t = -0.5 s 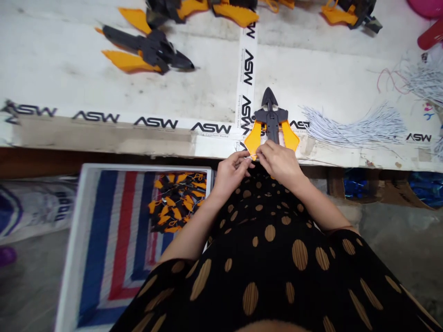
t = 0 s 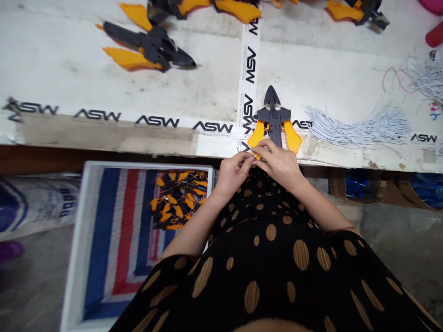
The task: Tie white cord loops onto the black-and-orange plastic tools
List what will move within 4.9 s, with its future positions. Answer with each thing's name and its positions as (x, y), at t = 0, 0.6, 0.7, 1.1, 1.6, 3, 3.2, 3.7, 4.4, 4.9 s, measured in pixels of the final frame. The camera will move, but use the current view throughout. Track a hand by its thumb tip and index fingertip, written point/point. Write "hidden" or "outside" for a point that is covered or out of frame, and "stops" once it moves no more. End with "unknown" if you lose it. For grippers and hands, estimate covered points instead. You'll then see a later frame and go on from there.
white cord: (253, 157) (236, 165) (238, 161) (250, 160) (250, 167) (251, 161) (250, 164) (247, 167) (245, 167) (271, 162)
left hand: (253, 159)/(253, 160) (231, 167)/(233, 170) (234, 163)/(238, 164) (243, 166)/(251, 164) (251, 165)/(247, 172) (244, 166)/(249, 166) (245, 168)/(247, 168) (249, 167)/(241, 169) (241, 167)/(239, 168) (262, 165)/(262, 155)
right hand: (253, 160)/(253, 153) (242, 166)/(239, 165) (243, 164)/(242, 163) (249, 163)/(251, 163) (253, 166)/(252, 170) (250, 164)/(252, 167) (252, 166)/(251, 170) (250, 168)/(251, 169) (252, 166)/(252, 171) (289, 164)/(285, 161)

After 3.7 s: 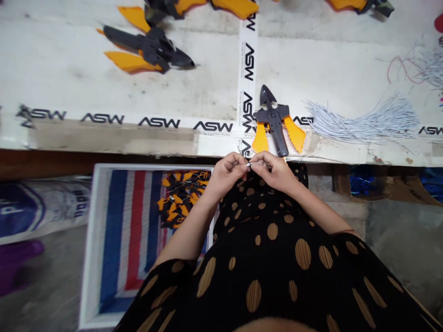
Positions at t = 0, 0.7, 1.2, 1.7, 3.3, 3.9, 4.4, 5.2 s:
white cord: (248, 165) (246, 165) (273, 160) (288, 164) (271, 171) (264, 177) (269, 171) (281, 165)
left hand: (250, 165)/(242, 168) (242, 165)/(240, 167) (263, 163)/(263, 153) (280, 161)/(281, 150) (282, 149)/(279, 151) (274, 156)/(275, 155) unknown
right hand: (251, 166)/(252, 167) (253, 164)/(253, 169) (291, 162)/(287, 159) (301, 171)/(296, 170) (293, 162)/(288, 157) (285, 161)/(280, 157) (282, 155)/(279, 153) (292, 158)/(289, 152)

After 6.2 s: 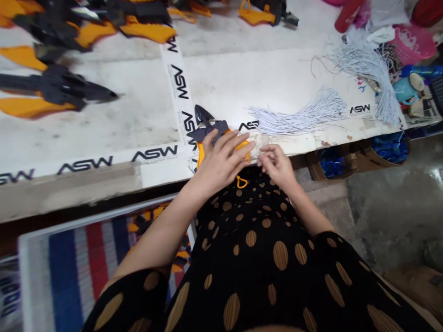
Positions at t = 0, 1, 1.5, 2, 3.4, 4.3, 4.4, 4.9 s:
white cord: (253, 159) (242, 166) (244, 165) (244, 167) (241, 165) (243, 168) (242, 170) (237, 167)
left hand: (249, 160)/(255, 146) (238, 171)/(238, 175) (240, 174)/(244, 173) (244, 173)/(239, 178) (234, 176)/(238, 176) (238, 178)/(241, 179) (235, 180)/(237, 181) (236, 150)/(225, 137)
right hand: (259, 157)/(263, 153) (244, 168)/(244, 168) (244, 172)/(243, 173) (245, 171)/(245, 175) (239, 176)/(241, 178) (239, 176)/(245, 179) (241, 177)/(246, 180) (280, 129)/(278, 128)

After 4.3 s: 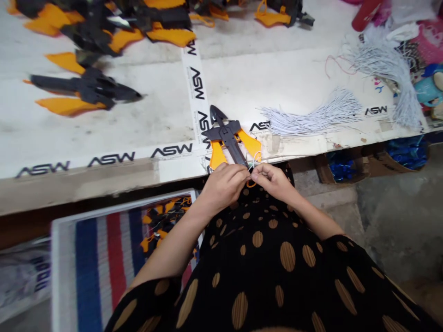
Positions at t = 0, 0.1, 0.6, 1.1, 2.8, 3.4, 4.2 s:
black-and-orange plastic tool: (228, 138) (228, 138) (228, 137) (153, 180) hidden hidden hidden
black-and-orange plastic tool: (86, 89) (86, 89) (86, 89) (86, 89) (221, 132) (224, 131) (231, 132)
white cord: (253, 168) (252, 169) (247, 166) (189, 205) hidden hidden hidden
white cord: hidden hidden hidden hidden hidden (277, 133) (243, 173)
left hand: (248, 177)/(250, 178) (245, 179)/(246, 180) (246, 149)/(236, 137) (174, 198)/(145, 187) (224, 158)/(215, 137) (228, 163)/(212, 152) (243, 178)/(232, 172)
right hand: (249, 176)/(254, 179) (251, 177)/(255, 180) (290, 129)/(288, 128) (290, 116)/(289, 118) unknown

